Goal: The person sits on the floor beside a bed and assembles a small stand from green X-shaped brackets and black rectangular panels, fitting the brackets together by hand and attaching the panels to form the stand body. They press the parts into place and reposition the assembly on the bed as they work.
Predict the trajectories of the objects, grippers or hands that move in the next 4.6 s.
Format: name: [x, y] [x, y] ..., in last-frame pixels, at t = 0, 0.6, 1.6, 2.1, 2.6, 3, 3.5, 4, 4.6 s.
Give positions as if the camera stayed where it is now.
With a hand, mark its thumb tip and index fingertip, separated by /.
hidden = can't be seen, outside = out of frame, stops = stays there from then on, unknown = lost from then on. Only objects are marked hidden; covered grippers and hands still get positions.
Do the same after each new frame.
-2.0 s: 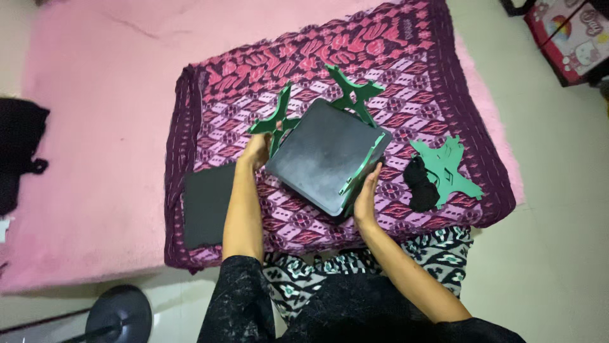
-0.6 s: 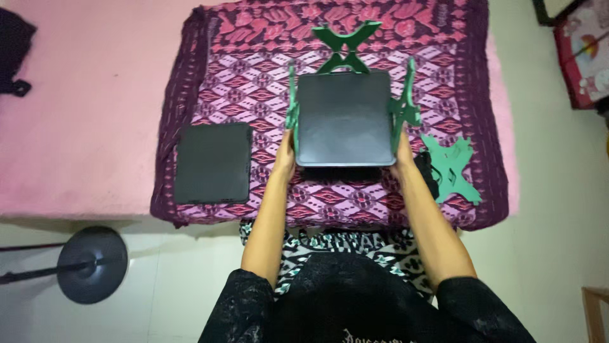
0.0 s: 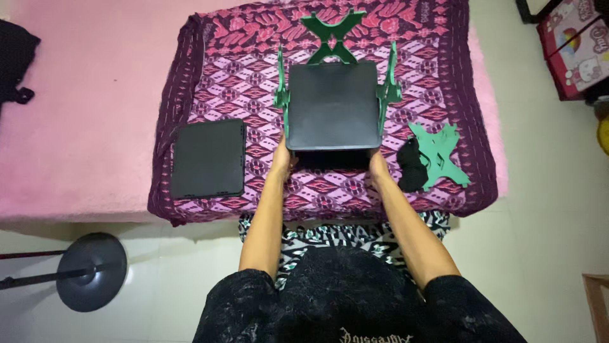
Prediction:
black stand with green X brackets: [333, 108] [332, 91] stops
black rectangular panel: [208, 158] [208, 158] [212, 156] [201, 140] [211, 115] [310, 101] [326, 132] [321, 175] [327, 165]
black cloth: [411, 166] [411, 166] [411, 166] [411, 166] [411, 166] [411, 164] [410, 161] [409, 159] [429, 160]
left hand: [285, 120]/[300, 124] [287, 145]/[298, 151] [164, 142]/[179, 152] [138, 155]/[157, 147] [135, 152]/[150, 127] [232, 126]/[242, 99] [290, 131]/[323, 112] [297, 161]/[332, 146] [305, 159]/[340, 143]
right hand: [375, 127]/[366, 137] [379, 136]/[370, 137] [229, 150]/[244, 140] [247, 130]/[249, 121] [285, 107]/[282, 85] [380, 118]/[389, 86] [396, 149]/[402, 119] [407, 157]/[419, 140] [427, 160]/[436, 151]

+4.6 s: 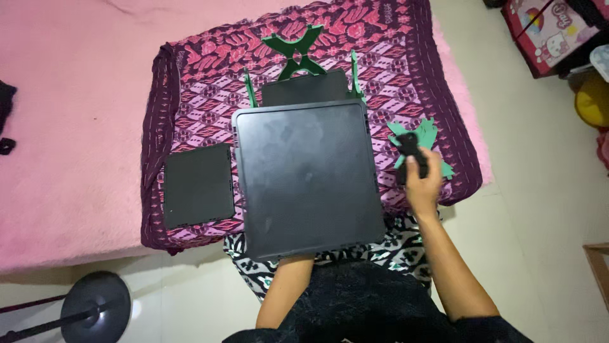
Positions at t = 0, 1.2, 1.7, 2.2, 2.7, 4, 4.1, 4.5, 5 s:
black rectangular panel: [308, 177] [317, 205] [325, 190] [319, 188] [306, 196] [317, 203] [318, 204] [312, 205] [311, 204]
black cloth: [411, 155] [345, 179] [301, 211] [304, 192] [328, 182] [302, 236] [314, 237] [352, 194] [339, 203]
left hand: [287, 173]/[319, 153] [296, 202]/[324, 183] [304, 201]/[331, 182] [298, 199]/[325, 178] [288, 199]/[315, 176] [294, 211]/[321, 188] stops
right hand: [407, 157]/[415, 147] [342, 200]/[339, 184] [308, 234]/[297, 221] [312, 211]/[302, 198] [333, 203]/[324, 188] [292, 250]/[296, 233] [301, 243]/[304, 232] [338, 193]/[341, 185] [324, 203]/[331, 195]

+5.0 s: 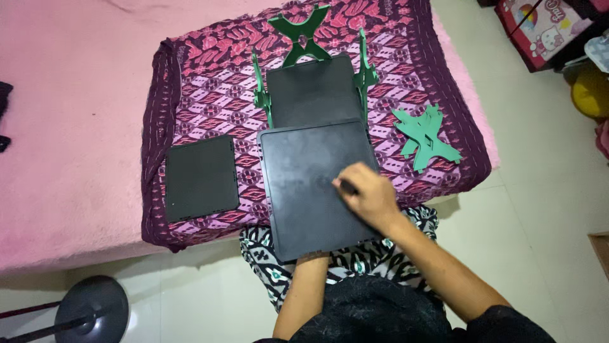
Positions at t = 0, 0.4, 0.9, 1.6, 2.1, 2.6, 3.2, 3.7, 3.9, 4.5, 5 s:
black rectangular panel: [321, 187] [334, 182] [332, 192] [342, 197] [343, 202] [344, 206] [335, 210] [344, 212] [330, 214] [334, 207] [330, 203]
black cloth: [348, 187] [315, 222] [383, 181] [374, 197] [318, 173] [330, 183] [372, 139] [303, 165] [330, 147] [301, 192] [363, 142]
left hand: [300, 195]/[327, 170] [305, 203]/[330, 178] [292, 202]/[316, 175] [296, 226]/[318, 197] [309, 242]/[329, 208] [313, 244]/[334, 208] [299, 253]/[313, 227] [310, 258]/[328, 214] [297, 254]/[311, 220] [293, 249]/[307, 202] [292, 240]/[301, 210]
right hand: [335, 184]/[342, 176] [319, 231]/[310, 211] [375, 185]/[376, 167] [376, 203]/[374, 184] [317, 181]/[312, 165] [326, 186]/[327, 174] [362, 133]/[370, 130] [290, 161]/[299, 156] [321, 143]/[328, 138] [292, 196]/[296, 186] [349, 141]/[357, 135]

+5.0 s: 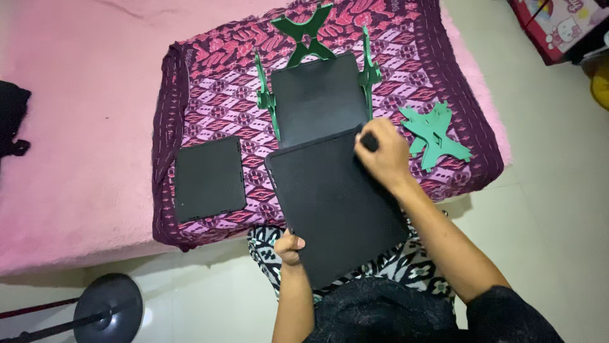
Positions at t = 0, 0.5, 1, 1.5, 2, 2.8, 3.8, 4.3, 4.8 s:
black rectangular panel: [336, 203] [319, 194] [341, 200] [314, 198] [326, 181] [330, 190] [342, 216] [354, 218] [338, 216]
black cloth: [368, 141] [364, 196] [310, 188] [371, 192] [360, 220] [344, 224] [381, 157] [320, 198] [372, 144]
left hand: [298, 240]/[307, 210] [288, 240]/[302, 201] [313, 244]/[325, 206] [294, 245]/[305, 204] [290, 217]/[308, 181] [285, 222]/[305, 186] [293, 249]/[311, 216] [317, 253]/[337, 205] [304, 256]/[312, 207]
right hand: [354, 140]/[362, 134] [349, 194]/[355, 188] [301, 191]/[305, 181] [356, 187]/[365, 183] [347, 220]/[349, 212] [341, 235]/[333, 220] [374, 161]/[371, 148] [315, 210]/[307, 197] [361, 145]/[361, 135]

